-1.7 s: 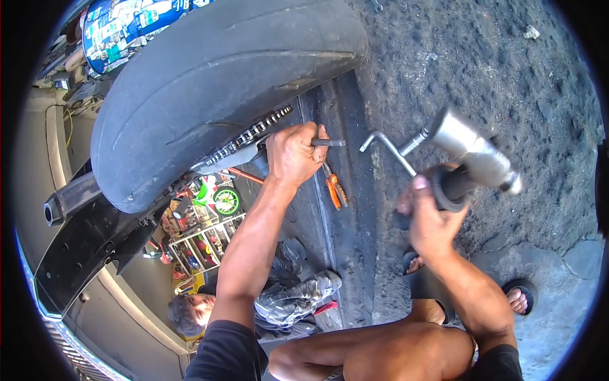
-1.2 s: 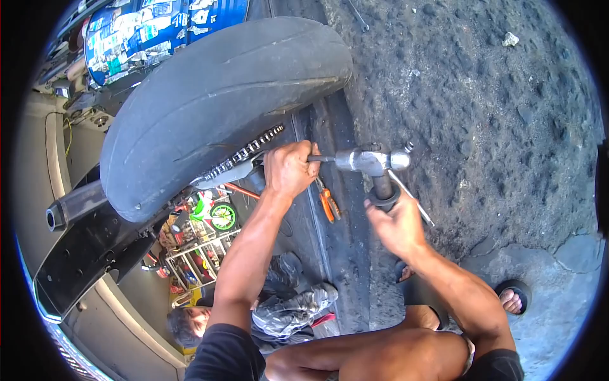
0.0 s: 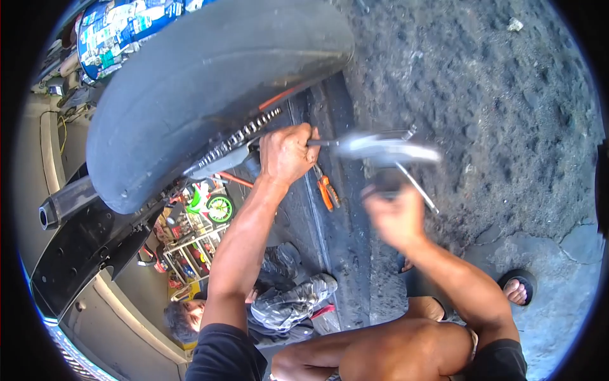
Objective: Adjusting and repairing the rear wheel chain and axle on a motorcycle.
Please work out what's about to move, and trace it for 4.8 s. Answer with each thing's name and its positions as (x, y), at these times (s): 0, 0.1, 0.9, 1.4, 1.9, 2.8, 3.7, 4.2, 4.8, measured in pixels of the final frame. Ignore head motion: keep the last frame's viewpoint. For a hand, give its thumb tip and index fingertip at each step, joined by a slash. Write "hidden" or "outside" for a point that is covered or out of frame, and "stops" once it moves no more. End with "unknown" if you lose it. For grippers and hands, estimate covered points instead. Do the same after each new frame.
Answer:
ball-peen hammer: (388, 157) (397, 149) (379, 153) (398, 145) (485, 71) (448, 6) (448, 6) outside (501, 90)
dark metal punch rod: (313, 143) (313, 143) (314, 138) (317, 140) (414, 154) (451, 43) (231, 26) (237, 40) (243, 44)
left hand: (316, 132)/(304, 143) (316, 131)/(304, 142) (316, 131)/(304, 139) (319, 132)/(306, 142) (418, 156)/(400, 159) (360, 176)/(355, 157) (125, 67)/(132, 43) (251, 37)/(246, 30) (255, 38)/(255, 33)
right hand: (372, 186)/(376, 178) (378, 185)/(382, 176) (365, 188)/(368, 180) (393, 188)/(395, 188) (487, 103)/(492, 108) (478, 44)/(496, 53) (245, 15)/(258, 20) (410, 1)/(440, 11) (504, 124)/(521, 124)

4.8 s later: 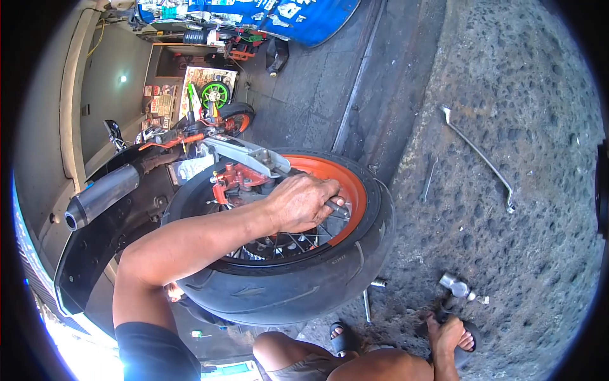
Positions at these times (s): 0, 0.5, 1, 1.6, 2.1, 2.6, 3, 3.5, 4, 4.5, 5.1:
ball-peen hammer: (451, 298) (406, 237) (398, 254) (413, 235) (418, 230) (405, 214) (423, 216) (449, 248) (393, 296) stops
dark metal punch rod: (319, 198) (321, 198) (320, 196) (324, 191) (325, 189) (321, 186) (320, 185) (384, 322) (411, 288) (410, 314) (410, 314)
motorcycle drive chain: (275, 232) (275, 232) (275, 232) (275, 232) (275, 232) (275, 232) (275, 232) (275, 232) (275, 232) (275, 232) (249, 218)
left hand: (330, 203)/(333, 188) (324, 203)/(326, 193) (323, 204)/(326, 195) (326, 201)/(329, 191) (326, 195)/(328, 186) (323, 194)/(326, 186) (323, 192)/(324, 184) (401, 325)/(381, 305) (407, 301)/(404, 285) (347, 293)/(341, 279) (321, 249)/(330, 249)
right hand: (433, 315)/(445, 319) (391, 254)/(400, 243) (387, 238)/(400, 233) (394, 231)/(403, 225) (396, 226)/(402, 218) (393, 222)/(401, 212) (404, 216)/(410, 205) (437, 271)/(444, 270) (376, 335)/(388, 335) (205, 342)/(219, 340) (249, 253)/(248, 236)

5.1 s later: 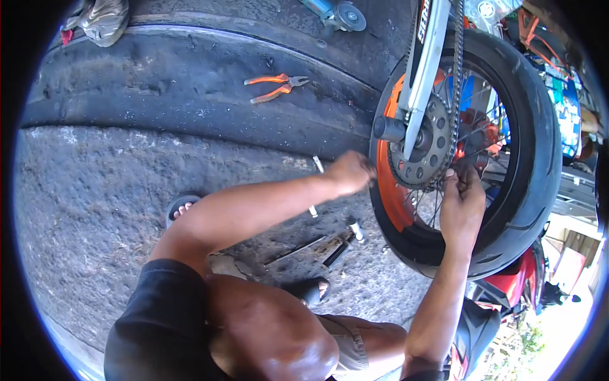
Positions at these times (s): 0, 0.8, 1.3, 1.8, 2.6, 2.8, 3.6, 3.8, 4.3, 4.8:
motorcycle drive chain: (455, 129) (446, 127) (469, 133) (458, 134) (435, 129) (435, 127) (428, 122) (441, 119) (434, 111) (435, 119)
left hand: (373, 169)/(369, 174) (379, 189)/(375, 194) (404, 171)/(418, 172) (405, 174)/(425, 170) (393, 178)/(410, 182) (395, 181)/(409, 184) (396, 191)/(389, 181) (400, 177)/(400, 146) (392, 184)/(436, 156) (395, 186)/(437, 155)
right hand: (453, 173)/(459, 163) (432, 164)/(439, 160) (461, 170)/(459, 167) (451, 177)/(462, 163) (433, 178)/(442, 168) (433, 177)/(441, 168) (426, 175)/(440, 161) (427, 175)/(439, 161) (423, 181)/(436, 166) (423, 179)/(435, 168)

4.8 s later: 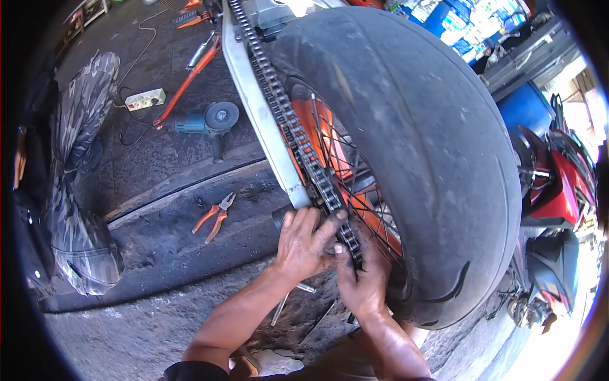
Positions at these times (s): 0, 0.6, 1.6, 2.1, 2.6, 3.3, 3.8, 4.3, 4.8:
motorcycle drive chain: (319, 176) (316, 181) (342, 176) (337, 181) (336, 180) (329, 179) (334, 179) (326, 173) (321, 160)
left hand: (338, 252)/(345, 209) (340, 250)/(335, 198) (348, 251)/(347, 193) (346, 249)/(346, 190) (341, 248)/(345, 189) (344, 249)/(343, 190) (343, 249)/(344, 189) (347, 246)/(342, 190) (348, 246)/(338, 185)
right hand: (338, 249)/(352, 223) (346, 246)/(350, 236) (360, 267)/(369, 252) (336, 285)/(360, 246) (325, 284)/(354, 246) (321, 287)/(349, 249) (329, 288)/(353, 250) (325, 295)/(333, 270) (332, 322)/(340, 307)

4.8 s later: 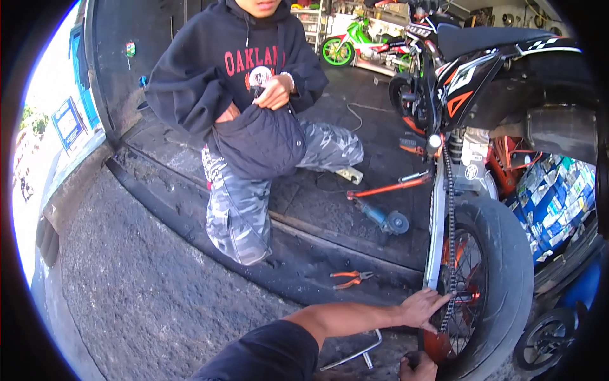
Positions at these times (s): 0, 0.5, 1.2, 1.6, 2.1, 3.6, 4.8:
motorcycle drive chain: (452, 271) (450, 274) (449, 281) (448, 282) (446, 244) (446, 236) (454, 176)
motorcycle rear wheel with orange rim: (479, 291) (479, 291) (479, 291) (479, 291) (469, 291) (493, 296) (457, 289)
left hand: (433, 332)/(453, 288) (432, 332)/(448, 291) (425, 327)/(449, 285) (433, 322)/(449, 289) (448, 292)/(451, 269) (428, 241)/(436, 237) (424, 321)/(440, 312)
right hand: (404, 364)/(413, 358) (403, 367)/(416, 361) (430, 338)/(435, 337) (440, 336)/(444, 332) (517, 316)/(523, 301) (564, 301)/(565, 296) (429, 324)/(435, 321)

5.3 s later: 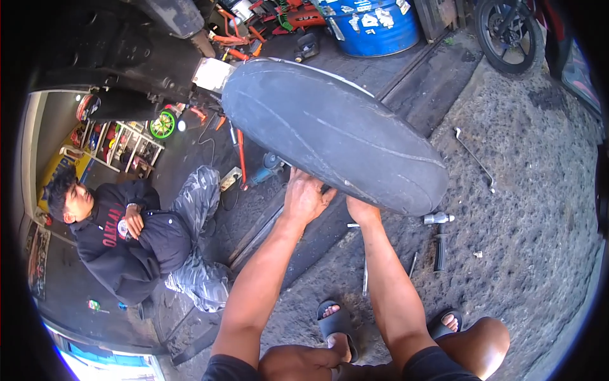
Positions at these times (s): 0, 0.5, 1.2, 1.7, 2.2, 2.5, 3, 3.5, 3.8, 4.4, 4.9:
left hand: (331, 190)/(332, 170) (326, 180)/(328, 166) (323, 176)/(325, 160) (324, 176)/(325, 161) (298, 150)/(284, 142) (291, 141)/(294, 148) (273, 164)/(274, 176) (344, 268)/(325, 255) (328, 250)/(317, 244) (312, 232)/(297, 220) (309, 176)/(307, 170)
right hand: (346, 181)/(351, 170) (348, 172)/(354, 159) (343, 170)/(351, 158) (340, 172)/(349, 159) (335, 185)/(341, 174) (335, 185)/(341, 174) (336, 193)/(342, 179) (361, 254)/(364, 243) (341, 218)/(344, 205) (431, 80)/(466, 56) (407, 99)/(444, 56)

